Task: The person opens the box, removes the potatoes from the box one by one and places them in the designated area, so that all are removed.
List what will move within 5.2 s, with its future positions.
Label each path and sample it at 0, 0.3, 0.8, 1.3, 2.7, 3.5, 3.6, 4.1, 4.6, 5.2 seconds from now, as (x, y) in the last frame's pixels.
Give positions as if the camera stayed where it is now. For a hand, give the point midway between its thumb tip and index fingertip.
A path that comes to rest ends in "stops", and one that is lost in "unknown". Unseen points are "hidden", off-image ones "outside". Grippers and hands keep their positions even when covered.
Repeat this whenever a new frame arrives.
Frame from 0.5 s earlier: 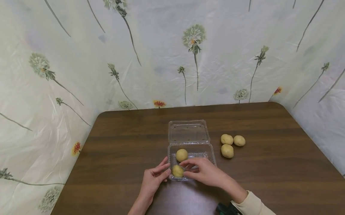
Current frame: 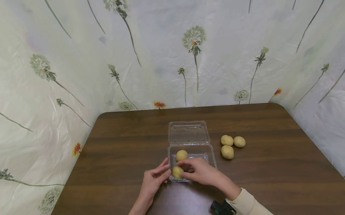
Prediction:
small yellow potato: (178, 173) (178, 172) (178, 172) (179, 172) (185, 168) (187, 167) (188, 168) (189, 169) (191, 170) (193, 170)
right hand: (185, 168) (183, 168) (182, 168) (183, 168) (189, 164) (192, 164) (192, 164) (194, 164) (195, 166) (198, 166)

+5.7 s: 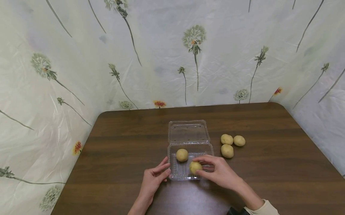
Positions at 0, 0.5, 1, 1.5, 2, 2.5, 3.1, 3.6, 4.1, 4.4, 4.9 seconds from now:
small yellow potato: (196, 168) (199, 167) (201, 166) (205, 166) (208, 165) (212, 163) (216, 162) (220, 162) (223, 161) (224, 161) (227, 162)
right hand: (200, 164) (203, 164) (205, 164) (209, 163) (214, 162) (218, 159) (222, 158) (226, 158) (229, 158) (231, 157) (232, 157)

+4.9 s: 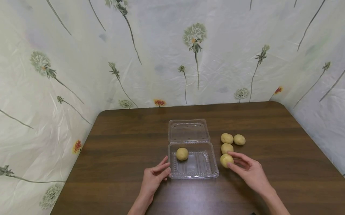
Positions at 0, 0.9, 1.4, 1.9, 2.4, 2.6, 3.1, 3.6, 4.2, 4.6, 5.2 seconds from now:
small yellow potato: (227, 161) (230, 159) (232, 157) (236, 155) (238, 153) (239, 152) stops
right hand: (233, 156) (235, 155) (238, 153) (240, 150) (244, 148) (245, 147) stops

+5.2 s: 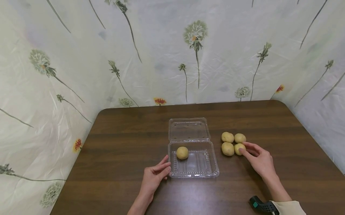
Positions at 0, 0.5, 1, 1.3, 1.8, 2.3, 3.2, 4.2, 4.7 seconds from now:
right hand: (246, 144) (249, 144) (247, 150) (241, 154) (232, 156) (225, 156) (210, 156) (196, 154) (193, 151)

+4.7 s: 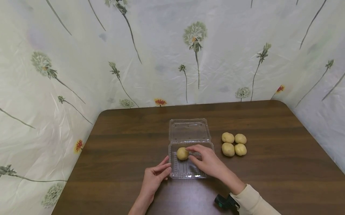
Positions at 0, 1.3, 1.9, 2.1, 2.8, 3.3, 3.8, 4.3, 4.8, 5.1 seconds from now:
round yellow potato: (183, 154) (181, 158) (183, 160) (183, 160) (184, 159) (188, 158) (192, 158) (198, 156) (203, 156) (206, 156)
right hand: (193, 151) (188, 155) (186, 157) (186, 158) (187, 155) (191, 155) (197, 154) (203, 154) (208, 153) (211, 153)

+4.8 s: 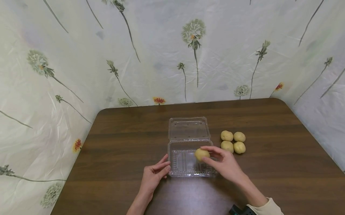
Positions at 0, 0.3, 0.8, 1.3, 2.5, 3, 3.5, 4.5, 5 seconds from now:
round yellow potato: (202, 155) (205, 155) (211, 154) (215, 153) (225, 156) (226, 157) (228, 158) (230, 160) (231, 160)
right hand: (208, 152) (211, 152) (216, 150) (221, 150) (230, 152) (231, 153) (233, 153) (234, 155) (235, 156)

